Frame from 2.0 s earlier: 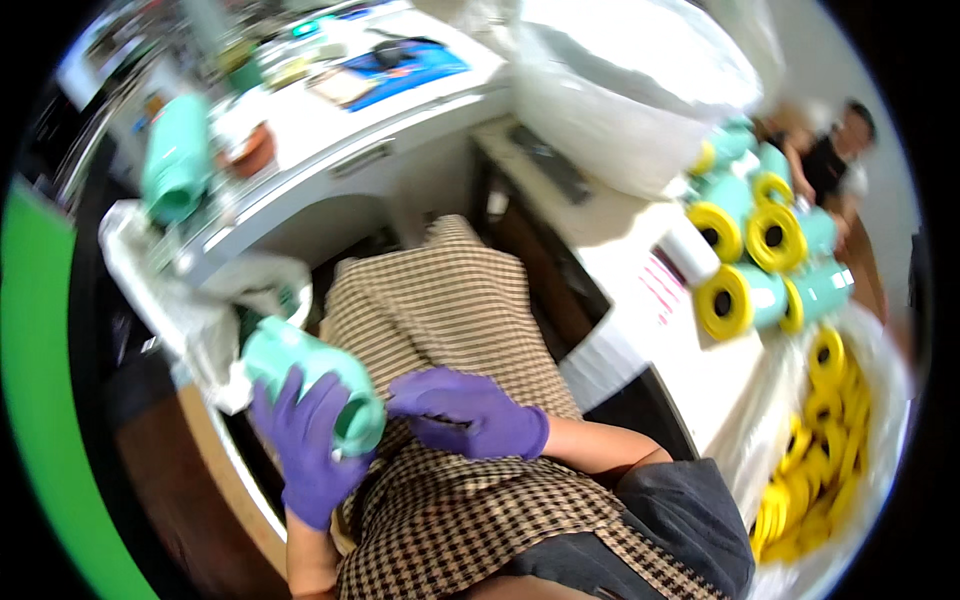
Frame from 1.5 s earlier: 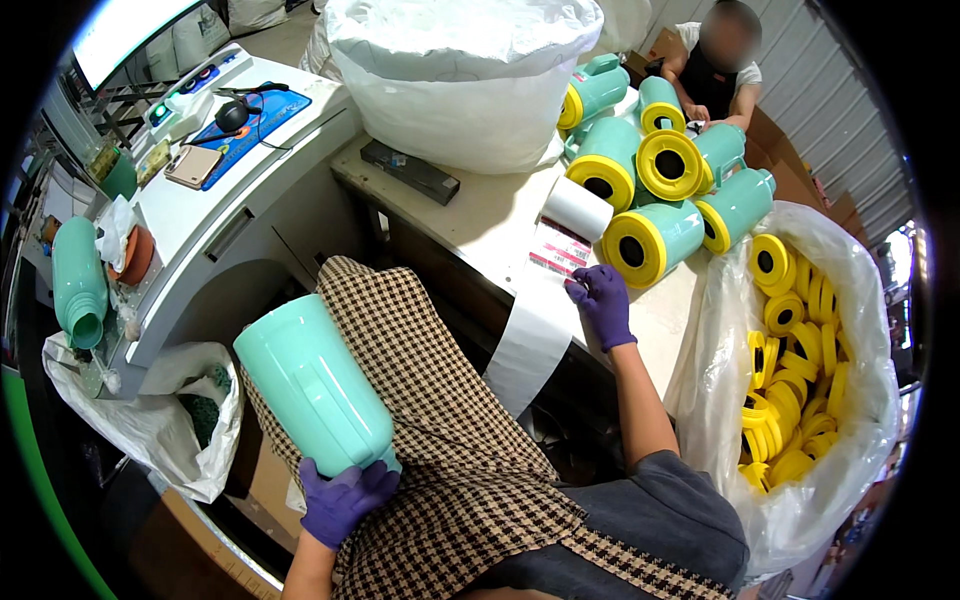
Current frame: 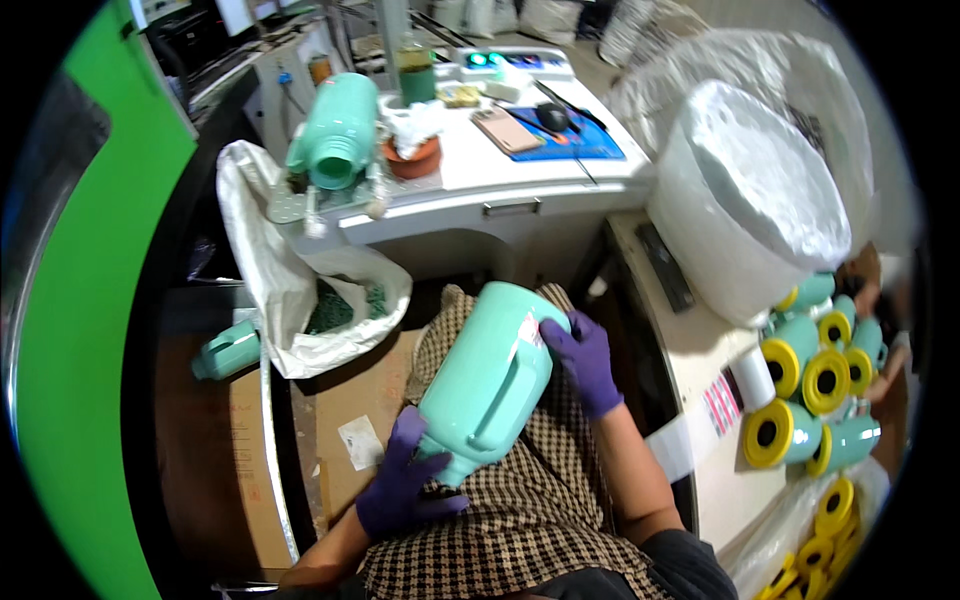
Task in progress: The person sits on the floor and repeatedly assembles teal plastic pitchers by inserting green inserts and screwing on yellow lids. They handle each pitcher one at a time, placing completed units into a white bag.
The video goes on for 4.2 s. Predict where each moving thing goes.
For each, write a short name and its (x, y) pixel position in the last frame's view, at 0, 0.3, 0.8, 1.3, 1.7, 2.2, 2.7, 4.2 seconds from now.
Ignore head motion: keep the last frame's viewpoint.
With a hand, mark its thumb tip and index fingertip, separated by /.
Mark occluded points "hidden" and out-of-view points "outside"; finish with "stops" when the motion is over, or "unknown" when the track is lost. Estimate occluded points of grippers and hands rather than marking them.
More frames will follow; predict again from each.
teal plastic pitcher: (489, 378) (362, 382) (235, 244) (342, 123) (334, 127) (338, 116) (339, 127) (339, 127)
teal plastic pitcher: (339, 127) (339, 127) (391, 202) (649, 351) (589, 427) (554, 502) (573, 497) (526, 397)
left hand: (462, 497)/(449, 457) (353, 465)/(339, 432) (244, 347)/(262, 318) (369, 158)/(324, 146) (356, 172)/(337, 160) (366, 170)/(364, 130) (562, 498)/(608, 419) (411, 418)/(400, 384)
right hand: (538, 324)/(539, 327) (392, 256)/(377, 217) (477, 275)/(473, 254) (706, 440)/(714, 425) (664, 468)/(681, 455) (625, 522)/(636, 503) (568, 499)/(578, 451) (629, 404)/(631, 335)

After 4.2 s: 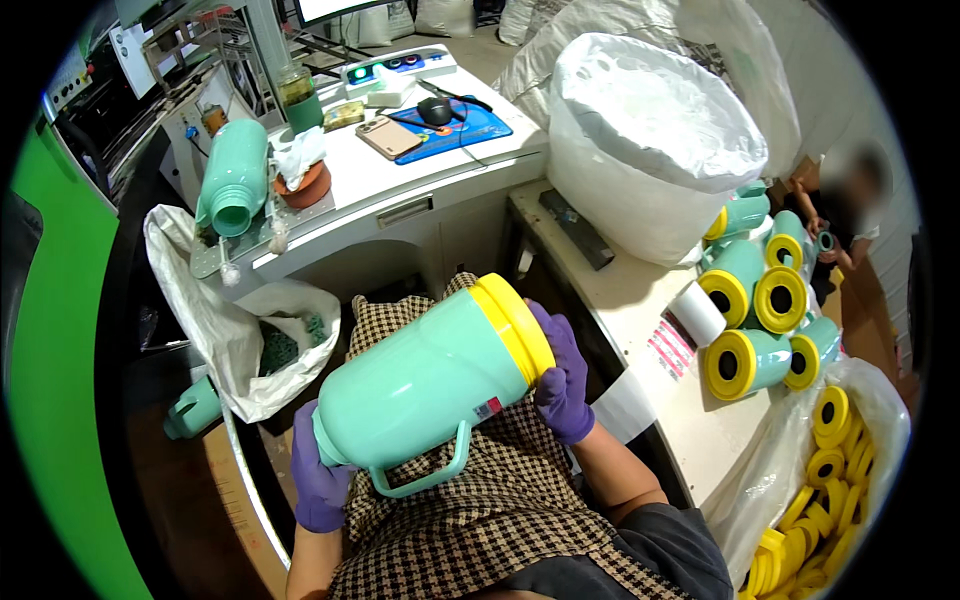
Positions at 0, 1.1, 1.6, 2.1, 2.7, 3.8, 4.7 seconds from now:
teal plastic pitcher: (420, 387) (827, 294) hidden hidden hidden (783, 262) (783, 262)
teal plastic pitcher: (195, 408) (195, 408) (195, 408) (195, 408) (203, 426) (328, 434) (302, 419)
yellow round lid: (514, 325) (770, 333) hidden hidden hidden (753, 240) (753, 240)
left hand: (348, 431)/(330, 401) (390, 400)/(397, 369) (349, 400)/(354, 383) (224, 417)/(215, 405) (205, 440)/(196, 433) (378, 464)/(310, 408) (409, 432)/(391, 399)
right hand: (539, 372)/(530, 302) (785, 342)/(776, 316) (822, 319)/(822, 286) (640, 305)/(633, 277) (542, 339)/(537, 318) (357, 455)/(357, 366) (418, 463)/(401, 436)

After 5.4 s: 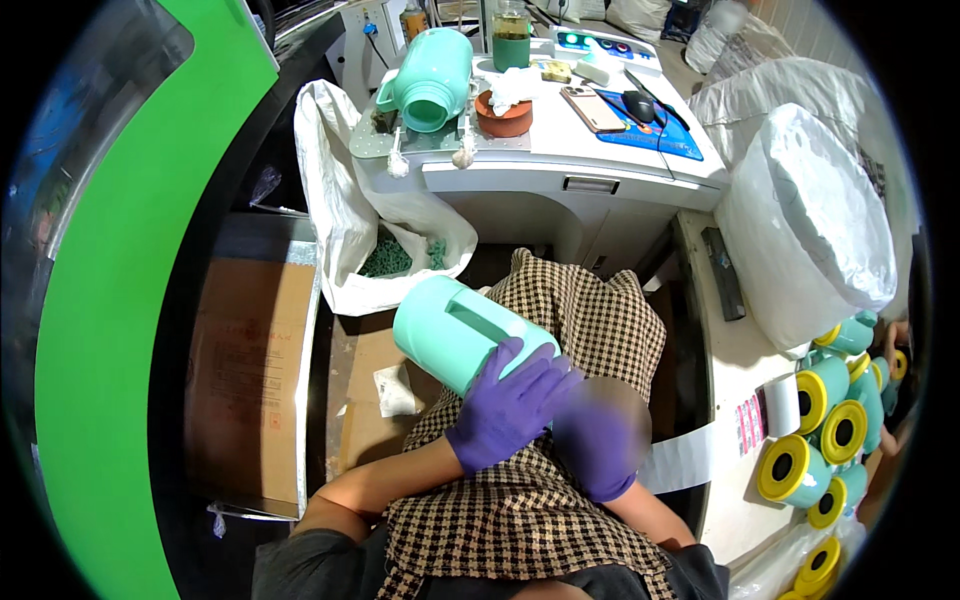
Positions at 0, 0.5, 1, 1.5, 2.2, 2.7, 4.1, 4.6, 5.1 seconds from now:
teal plastic pitcher: (468, 336) (444, 337) (411, 383) (454, 359) (442, 363) (430, 354) (502, 307) (563, 349) (561, 349)
left hand: (552, 403)/(573, 375) (526, 387)/(523, 340) (449, 411)/(415, 371) (466, 389)/(445, 339) (471, 391)/(446, 340) (459, 377)/(425, 326) (511, 400)/(518, 369) (516, 461)/(525, 459) (508, 451)/(538, 468)
right hand: (565, 424)/(570, 403) (613, 498)/(607, 466) (454, 286)/(443, 230) (830, 196)/(836, 184) (790, 180)/(790, 140) (523, 379)/(529, 367) (565, 438)/(555, 417) (737, 417)/(746, 414) (735, 393)/(741, 392)

